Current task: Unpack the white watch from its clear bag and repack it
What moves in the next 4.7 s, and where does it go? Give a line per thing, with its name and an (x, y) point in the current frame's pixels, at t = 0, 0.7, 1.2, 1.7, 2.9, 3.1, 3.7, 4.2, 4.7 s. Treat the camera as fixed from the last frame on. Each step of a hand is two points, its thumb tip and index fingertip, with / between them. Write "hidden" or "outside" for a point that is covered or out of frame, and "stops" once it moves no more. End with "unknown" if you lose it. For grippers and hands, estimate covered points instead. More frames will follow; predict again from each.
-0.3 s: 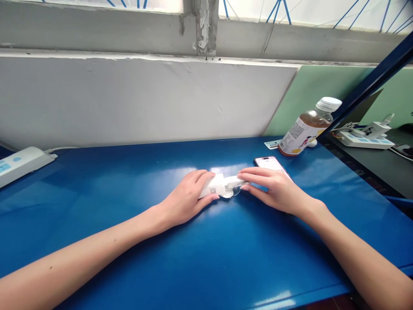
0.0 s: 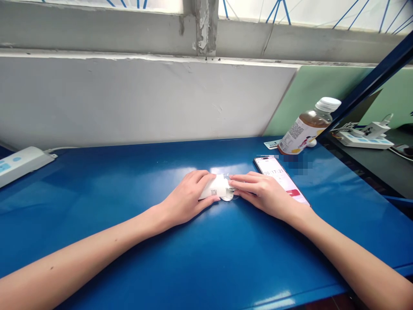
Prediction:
right hand: (238, 192)/(228, 188) (239, 192)/(230, 188) (239, 192)/(233, 189) (231, 207)/(226, 192) (232, 205)/(220, 184) (232, 203)/(221, 184) (228, 206)/(220, 181) (225, 207)/(219, 180) (223, 201)/(222, 192)

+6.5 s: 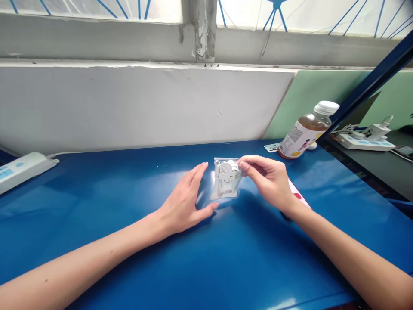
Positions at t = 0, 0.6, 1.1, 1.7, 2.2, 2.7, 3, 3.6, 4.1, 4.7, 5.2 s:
white wristwatch: (226, 173) (221, 189) (219, 189) (220, 190) (221, 189) (223, 187) (222, 187) (221, 190) stops
clear plastic bag with white label: (226, 179) (222, 196) (222, 195) (222, 196) (222, 194) (223, 192) (223, 192) (222, 195) stops
left hand: (215, 203)/(209, 164) (214, 214)/(217, 172) (217, 217)/(213, 178) (217, 223)/(214, 179) (217, 221)/(213, 177) (215, 214)/(211, 178) (215, 214)/(211, 179) (216, 220)/(215, 177) stops
right hand: (242, 165)/(237, 168) (229, 177)/(222, 178) (230, 197)/(223, 176) (234, 219)/(225, 176) (235, 219)/(227, 173) (237, 210)/(229, 173) (236, 210)/(229, 174) (236, 215)/(229, 173) stops

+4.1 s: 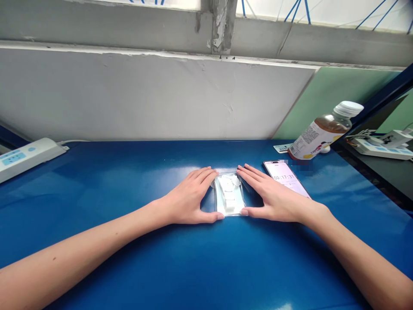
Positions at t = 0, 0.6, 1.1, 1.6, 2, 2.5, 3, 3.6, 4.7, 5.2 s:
white wristwatch: (228, 188) (228, 188) (228, 188) (229, 184) (227, 180) (232, 187) (233, 188) (236, 188) stops
clear plastic bag with white label: (230, 193) (229, 193) (230, 193) (230, 190) (225, 183) (226, 187) (228, 187) (230, 188) stops
right hand: (244, 214)/(237, 171) (243, 217)/(238, 170) (244, 217)/(237, 171) (242, 200)/(238, 169) (244, 191)/(238, 175) (245, 203)/(236, 174) (247, 207)/(239, 173) (250, 207)/(241, 174) (254, 207)/(245, 172) (253, 208)/(245, 173)

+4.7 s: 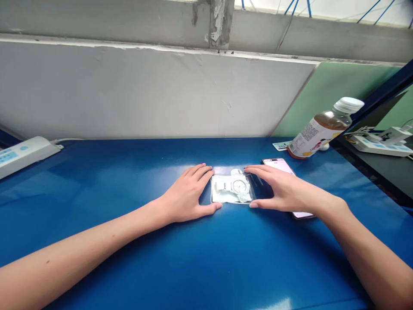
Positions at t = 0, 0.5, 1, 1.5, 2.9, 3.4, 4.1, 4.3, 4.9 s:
left hand: (221, 207)/(216, 173) (221, 206)/(216, 173) (220, 208)/(217, 173) (218, 195)/(217, 176) (220, 206)/(220, 177) (219, 206)/(219, 178) (216, 200)/(215, 173) stops
right hand: (253, 206)/(244, 170) (252, 207)/(244, 171) (253, 205)/(244, 171) (251, 193)/(239, 181) (251, 205)/(243, 174) (253, 213)/(241, 174) (246, 205)/(241, 169) (245, 204)/(240, 169) (244, 201)/(237, 169)

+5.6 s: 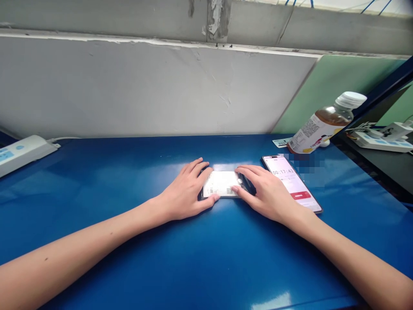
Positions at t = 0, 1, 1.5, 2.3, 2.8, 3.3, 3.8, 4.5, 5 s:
left hand: (217, 197)/(215, 171) (218, 197)/(220, 174) (215, 196)/(215, 174) (216, 198)/(217, 175) (215, 196)/(219, 176) (216, 201)/(220, 177) (217, 203)/(221, 179) (217, 202)/(220, 180) (217, 200)/(219, 176)
right hand: (236, 187)/(234, 172) (244, 184)/(231, 173) (252, 181)/(233, 173) (238, 189)/(232, 179) (236, 193)/(233, 187) (235, 193)/(232, 193) (236, 192)/(227, 187) (237, 191)/(232, 189) (240, 190)/(234, 185)

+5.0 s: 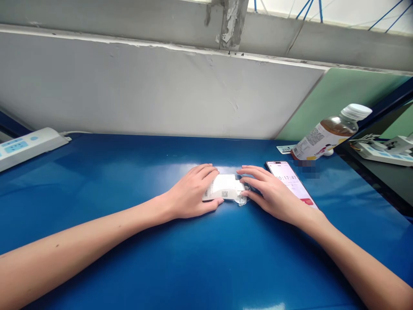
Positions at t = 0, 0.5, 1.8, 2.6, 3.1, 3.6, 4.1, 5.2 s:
white wristwatch: (239, 185) (242, 183) (244, 181) (240, 183) (235, 156) (225, 157) (221, 155) (230, 151)
clear plastic bag with white label: (224, 188) (223, 186) (224, 186) (225, 189) (234, 190) stops
left hand: (221, 200)/(224, 177) (219, 197)/(222, 175) (218, 198)/(219, 174) (226, 194)/(236, 178) (236, 177)/(241, 195) (238, 183)/(251, 201) (230, 172)/(241, 196) (223, 174)/(235, 187)
right hand: (244, 192)/(238, 187) (253, 189)/(246, 182) (253, 190)/(248, 186) (247, 196)/(239, 178) (227, 155)/(225, 162) (220, 136)/(204, 146) (228, 135)/(204, 140) (216, 141)/(201, 148)

